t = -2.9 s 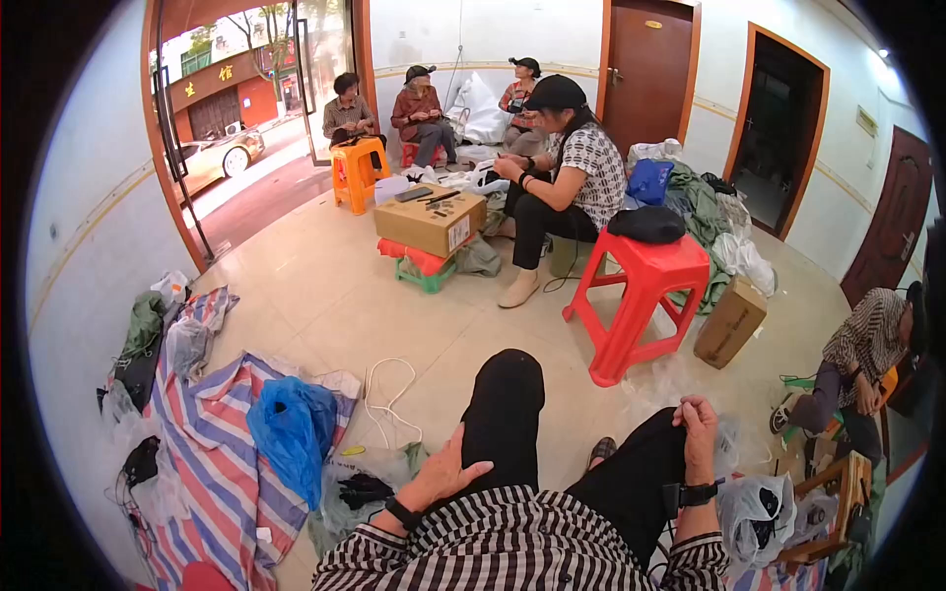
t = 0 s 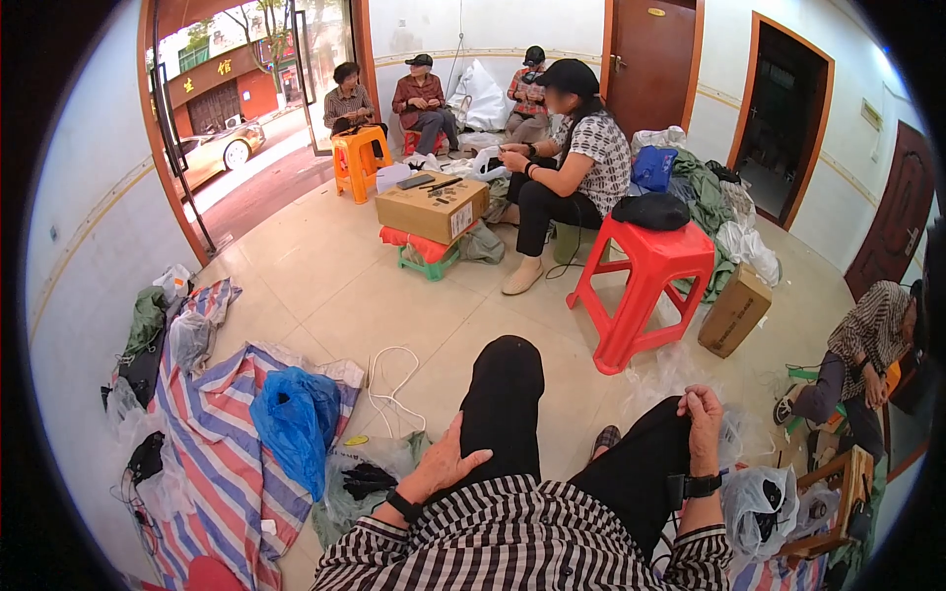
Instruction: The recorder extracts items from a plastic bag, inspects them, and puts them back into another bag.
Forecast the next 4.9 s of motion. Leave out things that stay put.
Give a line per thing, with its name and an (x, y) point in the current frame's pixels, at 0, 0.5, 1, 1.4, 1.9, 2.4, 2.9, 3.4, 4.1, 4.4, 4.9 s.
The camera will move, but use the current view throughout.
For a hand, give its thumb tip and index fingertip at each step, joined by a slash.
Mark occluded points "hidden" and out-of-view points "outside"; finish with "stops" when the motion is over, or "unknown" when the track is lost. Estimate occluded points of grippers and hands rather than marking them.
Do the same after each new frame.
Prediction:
left hand: (489, 453)/(456, 414) (487, 452)/(455, 413) (487, 453)/(455, 414) (487, 453)/(454, 414) (487, 454)/(453, 413) (486, 453)/(453, 412) (486, 453)/(453, 413) (487, 451)/(455, 411) (494, 379)/(492, 340) (512, 430)/(508, 385) (505, 448)/(490, 404)

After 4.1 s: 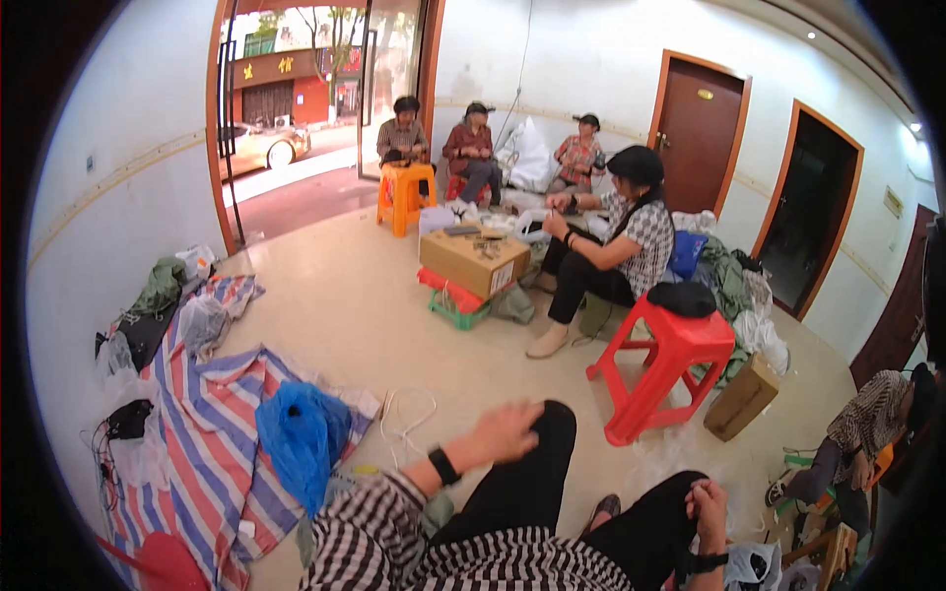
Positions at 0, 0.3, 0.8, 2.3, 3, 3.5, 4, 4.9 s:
left hand: (531, 436)/(536, 400) (535, 485)/(539, 443) (526, 501)/(519, 458) (529, 491)/(504, 447) (556, 430)/(547, 392) (542, 457)/(542, 416) (528, 498)/(536, 459) (529, 497)/(535, 458)
right hand: (699, 488)/(695, 486) (692, 503)/(687, 502) stops

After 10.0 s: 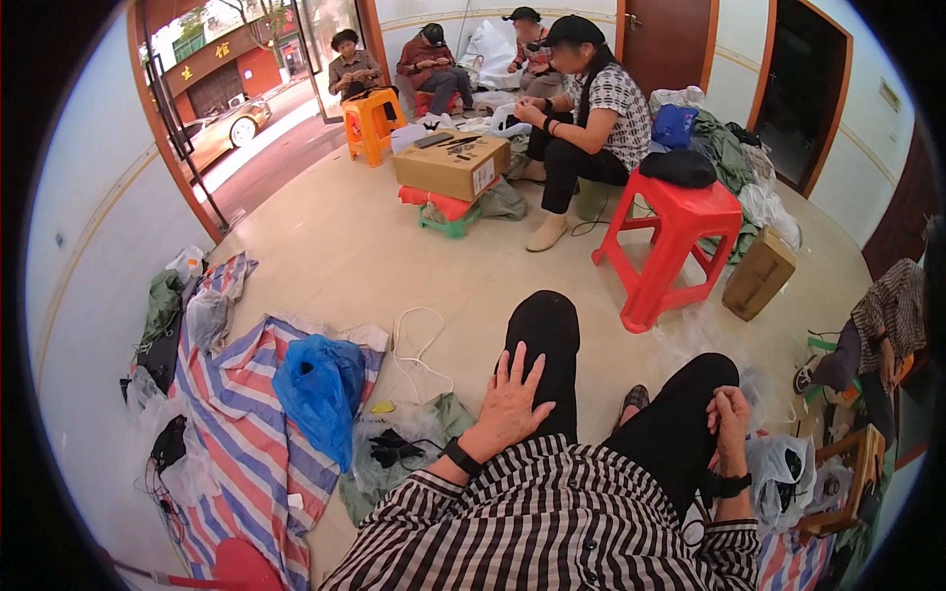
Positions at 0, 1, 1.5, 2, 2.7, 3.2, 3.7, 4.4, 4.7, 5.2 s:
left hand: (550, 405)/(541, 357) (532, 392)/(498, 378) (510, 403)/(484, 398) (502, 417)/(479, 397) (498, 412)/(481, 389) (487, 409)/(473, 383) (426, 475)/(412, 458) (485, 473)/(476, 465) (473, 525)/(466, 520) (460, 499)/(457, 496)
right hand: (721, 393)/(716, 393) (722, 392)/(717, 393) (710, 394)/(704, 395) (701, 389)/(694, 391) (702, 390)/(694, 392) (707, 393)/(699, 395) (713, 397)/(708, 397) (722, 396)/(717, 395) (736, 384)/(730, 381) (740, 382)/(736, 377)

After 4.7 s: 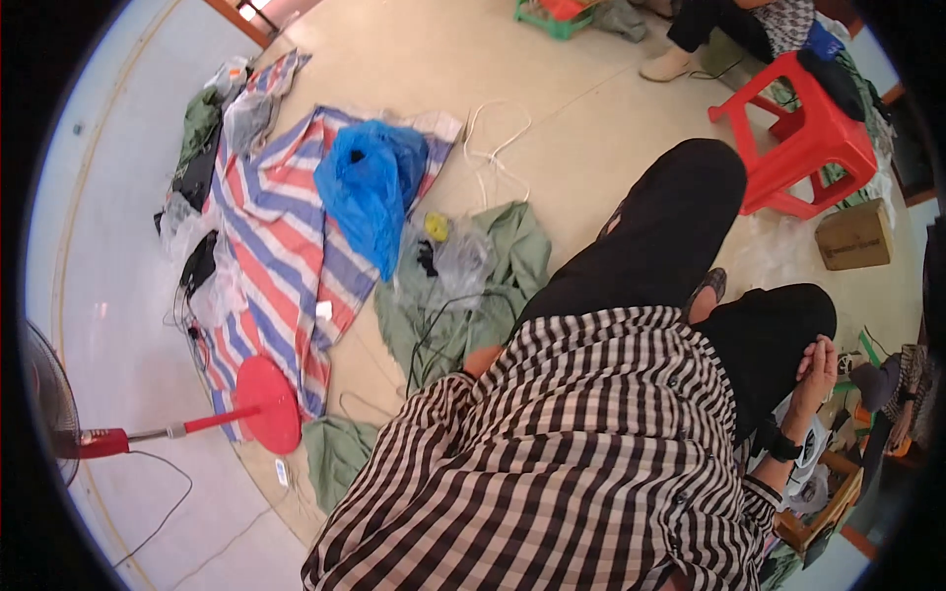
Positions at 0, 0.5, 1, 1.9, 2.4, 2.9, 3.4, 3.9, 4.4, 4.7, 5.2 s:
clear plastic bag with yellow print: (442, 262) (442, 262) (456, 255) (451, 260) (454, 257) (458, 253) (460, 196) (480, 70) (768, 223) (718, 298) (745, 328)
bundle of black buckled straps: (427, 259) (427, 259) (446, 255) (435, 260) (438, 257) (442, 251) (464, 201) (565, 205) (778, 241) (750, 345) (767, 329)
left hand: (508, 361)/(502, 353) (505, 330)/(502, 326) (496, 273)/(480, 263) (451, 282)/(446, 271) (407, 289)/(396, 288) (417, 247)/(419, 245) (402, 149)/(409, 147) outside (821, 54)/(828, 62) (822, 239)/(822, 234) (850, 335)/(837, 330)

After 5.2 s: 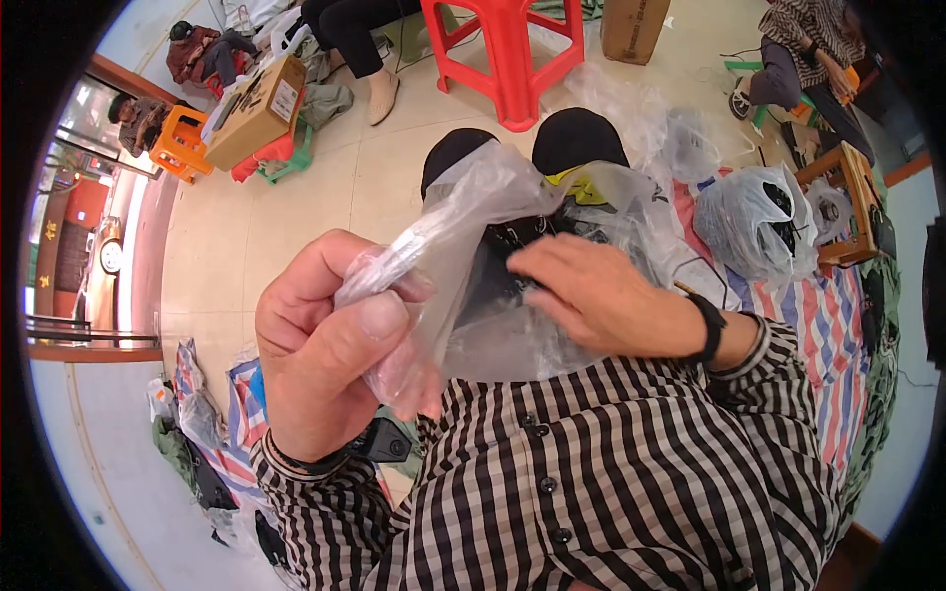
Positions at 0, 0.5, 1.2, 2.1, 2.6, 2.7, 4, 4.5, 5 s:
clear plastic bag with yellow print: (510, 266) (513, 268) (496, 287) (668, 247) (483, 240) (478, 249) (524, 232) (476, 224) (438, 238)
bundle of black buckled straps: (525, 244) (525, 269) (556, 266) (560, 228) (562, 205) (581, 197) (707, 154) (580, 193) (525, 195)
left hand: (370, 303)/(399, 285) (391, 310)/(421, 287) (326, 323)/(349, 305) (424, 220)/(436, 219) (371, 289)/(378, 285) (376, 295)/(384, 291) (504, 298)/(521, 260) (490, 288)/(498, 264) (555, 266)/(553, 228)
right hand: (537, 292)/(527, 251) (512, 260)/(526, 228) (531, 253)/(534, 254) (540, 294)/(510, 225) (552, 276)/(537, 196) (565, 249)/(549, 189) (719, 187)/(669, 132) (559, 203)/(544, 183) (506, 237)/(507, 171)

